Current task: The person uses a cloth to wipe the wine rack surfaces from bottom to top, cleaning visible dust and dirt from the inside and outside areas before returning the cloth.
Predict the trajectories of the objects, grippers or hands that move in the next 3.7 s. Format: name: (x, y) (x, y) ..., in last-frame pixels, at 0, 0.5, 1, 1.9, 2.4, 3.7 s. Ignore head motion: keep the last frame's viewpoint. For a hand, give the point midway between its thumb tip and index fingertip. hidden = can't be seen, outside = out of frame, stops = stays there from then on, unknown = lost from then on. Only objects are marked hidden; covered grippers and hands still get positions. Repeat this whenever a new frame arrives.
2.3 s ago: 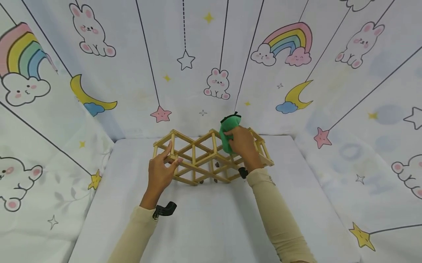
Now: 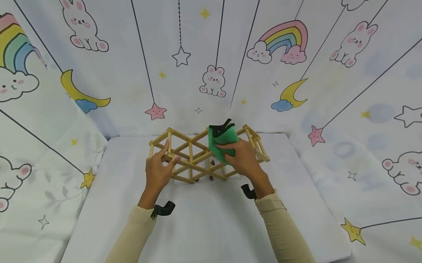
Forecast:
green cloth with black trim: (222, 140) (231, 144) (240, 149) (208, 137) (191, 131) (193, 121)
right hand: (223, 151) (229, 154) (238, 149) unknown

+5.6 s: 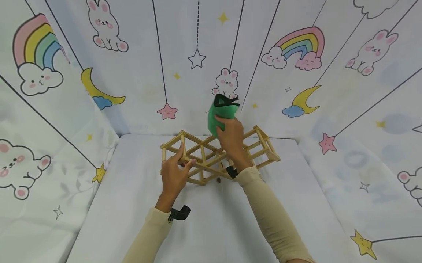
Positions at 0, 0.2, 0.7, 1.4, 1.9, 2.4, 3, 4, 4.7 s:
green cloth with black trim: (222, 115) (233, 121) (231, 133) (228, 152) (222, 156) (220, 155) (221, 149) (194, 128) (194, 144)
left hand: (190, 152) (190, 152) (192, 152) (193, 154) (192, 157) (193, 158) (182, 164) (174, 174) (172, 174)
right hand: (215, 121) (226, 124) unknown

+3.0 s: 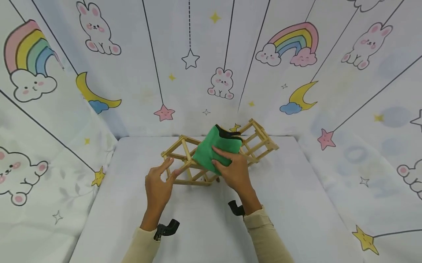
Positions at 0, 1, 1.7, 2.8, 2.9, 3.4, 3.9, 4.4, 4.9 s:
green cloth with black trim: (216, 149) (190, 128) (189, 145) (169, 123) (168, 127) (160, 148) (157, 158) (186, 150) (181, 157)
left hand: (178, 165) (170, 176) (169, 175) (171, 178) stops
right hand: (212, 155) (189, 136) (188, 150) (163, 136) (164, 137) (162, 158) (161, 163) (179, 162) (174, 168)

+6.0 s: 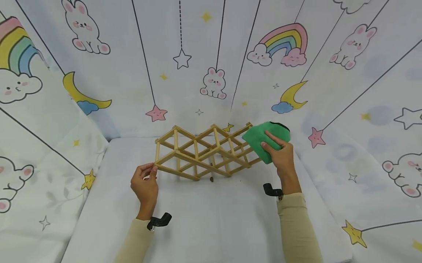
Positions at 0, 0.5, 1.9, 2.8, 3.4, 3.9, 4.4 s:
green cloth with black trim: (266, 140) (265, 157) (258, 146) (236, 139) (254, 129) (257, 137) (279, 154)
wooden lattice wine rack: (211, 152) (214, 155) (222, 166) (208, 168) (208, 163) (204, 160) (208, 159)
left hand: (155, 165) (157, 147) (211, 152) (193, 170) (188, 174) (180, 172) (166, 154)
right hand: (265, 137) (267, 156) (258, 147) (235, 140) (252, 129) (256, 136) (274, 154)

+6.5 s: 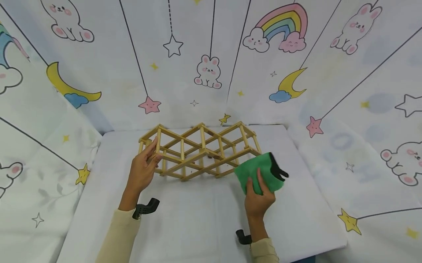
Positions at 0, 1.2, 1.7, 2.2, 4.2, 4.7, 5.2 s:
green cloth with black trim: (260, 174) hidden (217, 172) (204, 175) (236, 145) (204, 167) (180, 184)

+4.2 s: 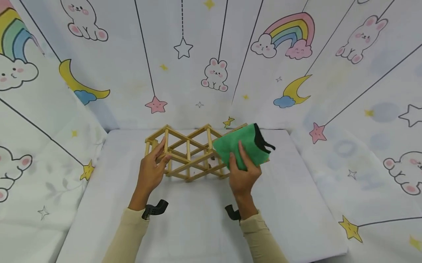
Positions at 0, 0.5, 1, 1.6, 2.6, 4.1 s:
green cloth with black trim: (242, 147) (209, 167) (185, 183) (189, 167) (172, 168) (166, 175)
left hand: (168, 146) (169, 147) (169, 149) (167, 148) (173, 140) (177, 140)
right hand: (232, 148) (203, 172) (184, 182) (182, 172) (166, 176) (168, 186)

